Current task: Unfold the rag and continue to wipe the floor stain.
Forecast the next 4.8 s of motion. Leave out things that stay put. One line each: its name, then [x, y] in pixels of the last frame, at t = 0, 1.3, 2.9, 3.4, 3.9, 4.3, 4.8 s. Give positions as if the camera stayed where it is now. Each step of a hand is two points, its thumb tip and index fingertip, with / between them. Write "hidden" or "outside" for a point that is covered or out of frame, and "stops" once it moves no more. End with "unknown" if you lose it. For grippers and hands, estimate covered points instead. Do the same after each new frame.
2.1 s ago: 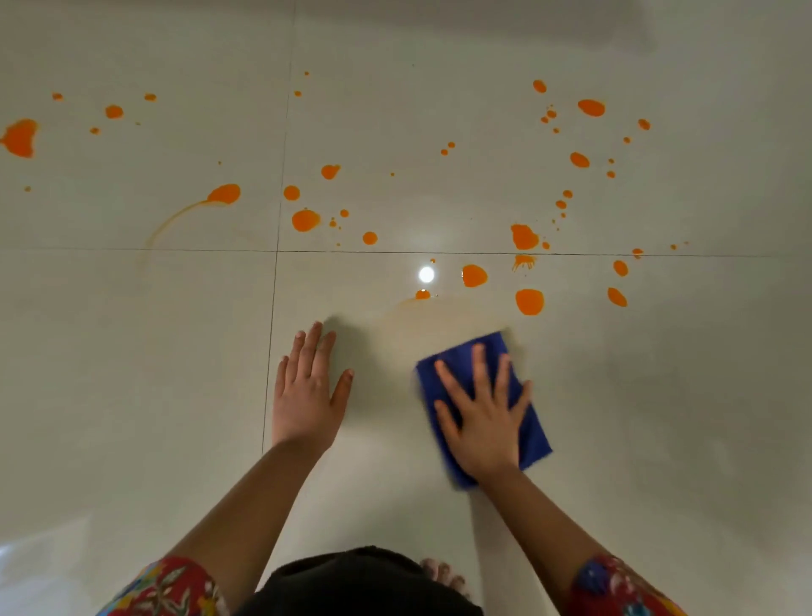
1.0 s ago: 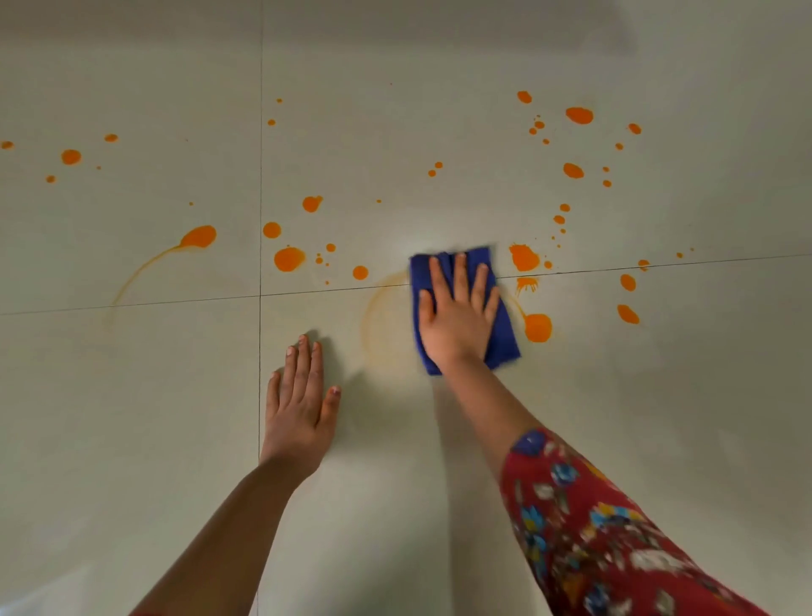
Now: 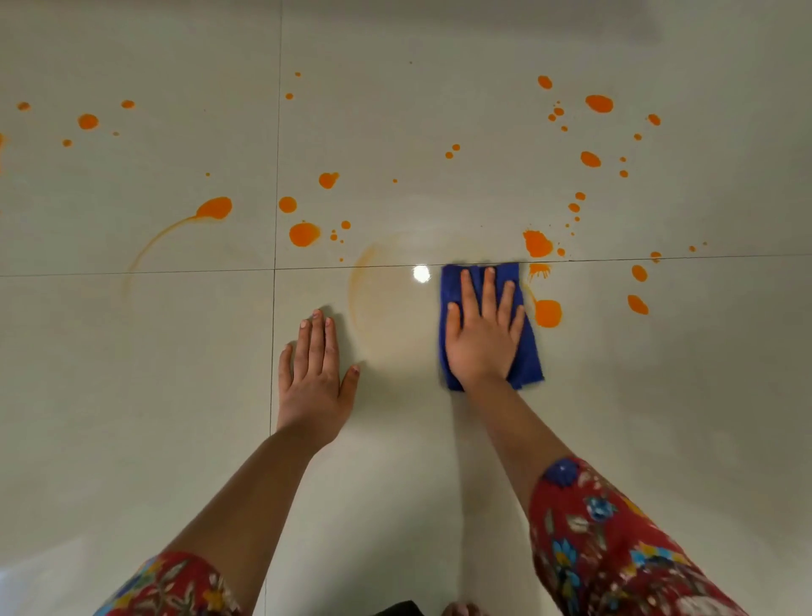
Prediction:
blue rag: [487, 326] [432, 336] [329, 309] [246, 297] [258, 277] [303, 224] [368, 242]
left hand: [350, 364]/[323, 317] [284, 353]/[257, 310] [241, 273]/[266, 291] [213, 286]/[209, 211] [207, 263]/[224, 235] [173, 264]/[184, 244] [211, 257]/[167, 185]
right hand: [455, 304]/[470, 275] [395, 342]/[383, 307] unknown

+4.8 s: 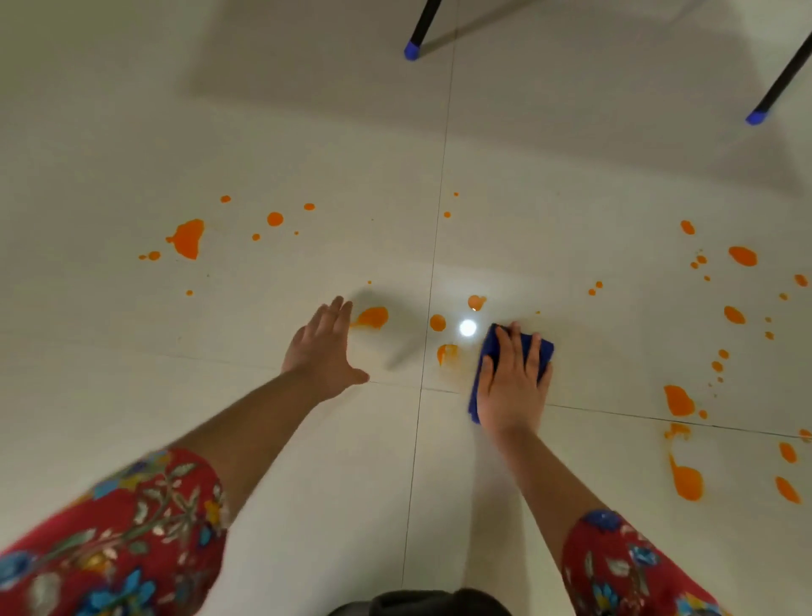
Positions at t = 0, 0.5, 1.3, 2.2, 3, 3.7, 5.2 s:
blue rag: [510, 371] [494, 339] [512, 315] [457, 330] [308, 387] [441, 329] [171, 331]
left hand: [370, 368]/[343, 294] [380, 384]/[332, 306] [374, 348]/[338, 291] [264, 377]/[251, 343] [235, 393]/[237, 362] [255, 394]/[241, 366] [170, 380]/[72, 310]
right hand: [491, 359]/[500, 332] [474, 325]/[478, 302] [494, 301]/[496, 279] [436, 327]/[431, 299] [282, 406]/[265, 378] [415, 323]/[419, 301] [140, 351]/[117, 335]

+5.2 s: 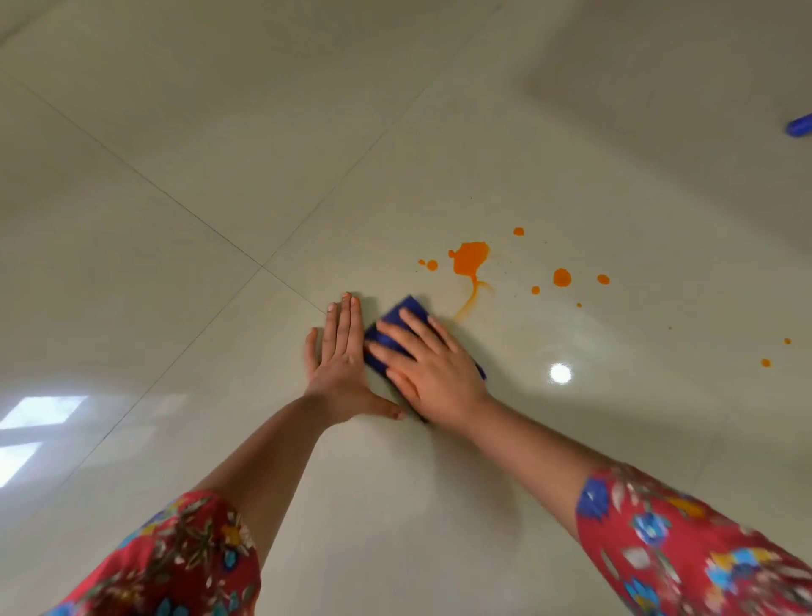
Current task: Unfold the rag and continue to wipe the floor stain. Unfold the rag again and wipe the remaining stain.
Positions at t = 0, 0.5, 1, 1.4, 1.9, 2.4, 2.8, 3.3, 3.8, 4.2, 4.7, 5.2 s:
blue rag: [421, 357] [430, 292] [457, 309] [511, 346] [508, 323] [545, 267] [630, 324] [715, 337] [738, 318] [750, 397] [608, 483] [682, 567]
left hand: [410, 414]/[352, 297] [424, 408]/[367, 292] [447, 411]/[397, 285] [449, 411]/[398, 284] [451, 412]/[399, 283] [448, 413]/[399, 285] [454, 408]/[402, 284] [550, 452]/[549, 316] [554, 454]/[554, 318] [549, 450]/[551, 317] [536, 433]/[531, 339] [679, 521]/[655, 533]
right hand: [390, 364]/[372, 335] [404, 297]/[393, 269] [427, 315]/[417, 285] [486, 342]/[488, 307] [482, 317]/[485, 285] [520, 256]/[527, 230] [609, 310]/[617, 283] [695, 319]/[705, 295] [721, 296]/[731, 275] [729, 381]/[734, 356] [611, 476]/[597, 437] [663, 565]/[675, 580]

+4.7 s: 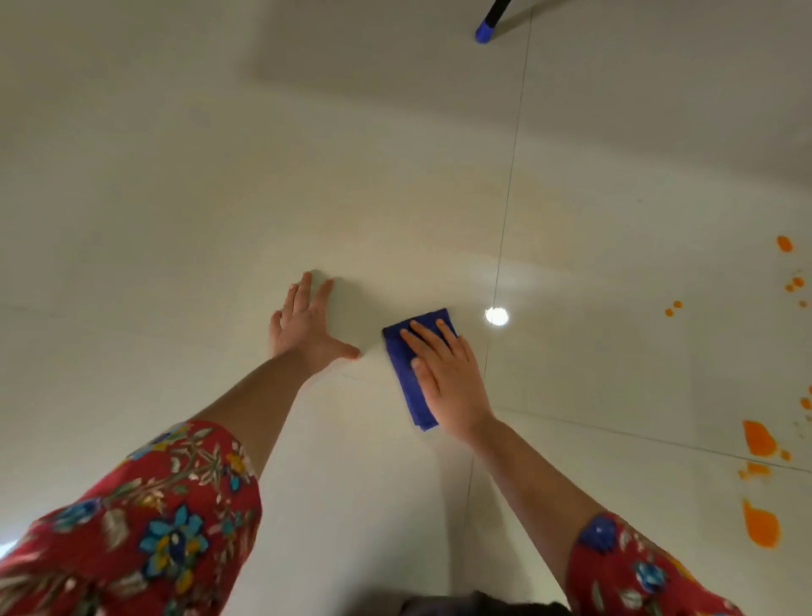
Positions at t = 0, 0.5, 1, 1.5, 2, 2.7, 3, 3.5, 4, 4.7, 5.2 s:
blue rag: [424, 366] [454, 394] [515, 368] [508, 387] [551, 317] [611, 384] [560, 386] [447, 421] [438, 383] [500, 377] [472, 397]
left hand: [358, 354]/[326, 280] [443, 361]/[439, 380] [534, 313]/[555, 314] [544, 310]/[551, 304] [600, 117]/[655, 105] [591, 268]/[602, 307] [428, 214]/[443, 255] [362, 310]/[377, 310] [319, 300]/[301, 276] [328, 268]/[331, 289] [468, 354]/[473, 353]
right hand: [418, 358]/[409, 335] [436, 398]/[443, 404] [569, 296]/[543, 306] [567, 317]/[564, 310] [655, 238]/[665, 184] [752, 226]/[700, 222] [738, 343]/[727, 320] [569, 383]/[549, 369] [633, 362]/[636, 326] [694, 325]/[697, 334] [553, 342]/[555, 266]

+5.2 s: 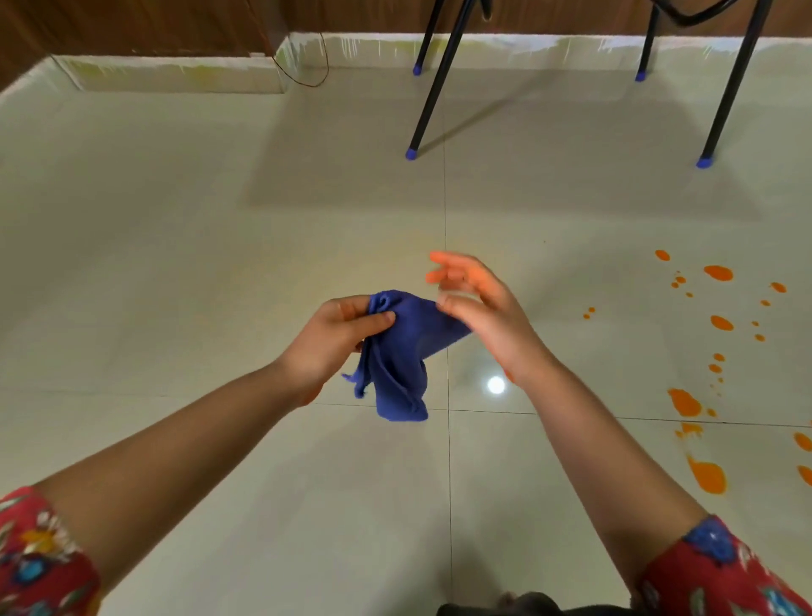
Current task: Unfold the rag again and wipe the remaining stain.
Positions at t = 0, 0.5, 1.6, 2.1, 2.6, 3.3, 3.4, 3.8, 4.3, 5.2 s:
blue rag: [401, 347] [403, 330] [393, 329] [403, 356] [370, 271] [389, 243] [349, 250] [430, 285] [483, 352] [599, 381]
left hand: [390, 315]/[399, 321] [341, 308]/[358, 312] [338, 340]/[352, 318] [296, 360]/[259, 326] [311, 379]/[263, 330] [312, 374]/[257, 328] [310, 373]/[255, 328] [309, 375]/[254, 327] [341, 373]/[318, 330] [509, 383]/[492, 337]
right hand: [434, 295]/[427, 255] [459, 342]/[462, 333] [427, 347]/[419, 336] [381, 358]/[367, 336] [347, 268]/[346, 248] [371, 236]/[376, 218] [328, 244]/[327, 226] [408, 279]/[410, 262] [462, 344]/[459, 320] [572, 360]/[580, 336]

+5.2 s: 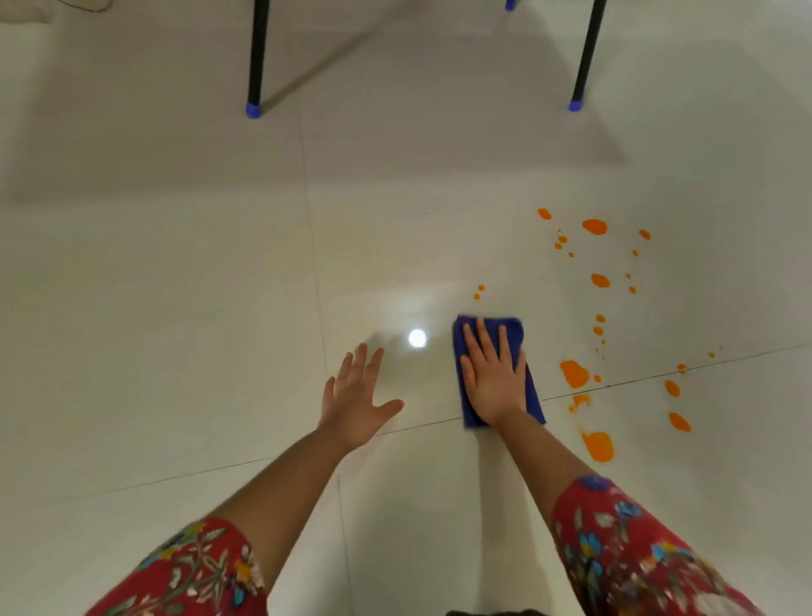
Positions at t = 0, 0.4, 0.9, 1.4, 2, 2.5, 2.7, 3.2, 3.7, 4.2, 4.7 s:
blue rag: [495, 371] [506, 320] [484, 262] [456, 225] [452, 299] [510, 470] [571, 457] [608, 482] [651, 455] [618, 425] [585, 384]
left hand: [400, 397]/[376, 343] [437, 378]/[392, 304] [443, 376]/[392, 305] [440, 373]/[390, 303] [432, 376]/[390, 304] [437, 354]/[435, 314] [448, 387]/[446, 345] [453, 399]/[453, 357] [501, 394]/[490, 352] [520, 402]/[500, 354] [518, 399]/[500, 353]
right hand: [466, 354]/[472, 322] [482, 305]/[490, 277] [458, 255]/[463, 230] [431, 216]/[434, 194] [425, 298]/[421, 271] [475, 469]/[470, 426] [540, 445]/[540, 406] [580, 459]/[586, 421] [623, 431]/[632, 399] [587, 406]/[601, 375] [559, 369]/[569, 339]

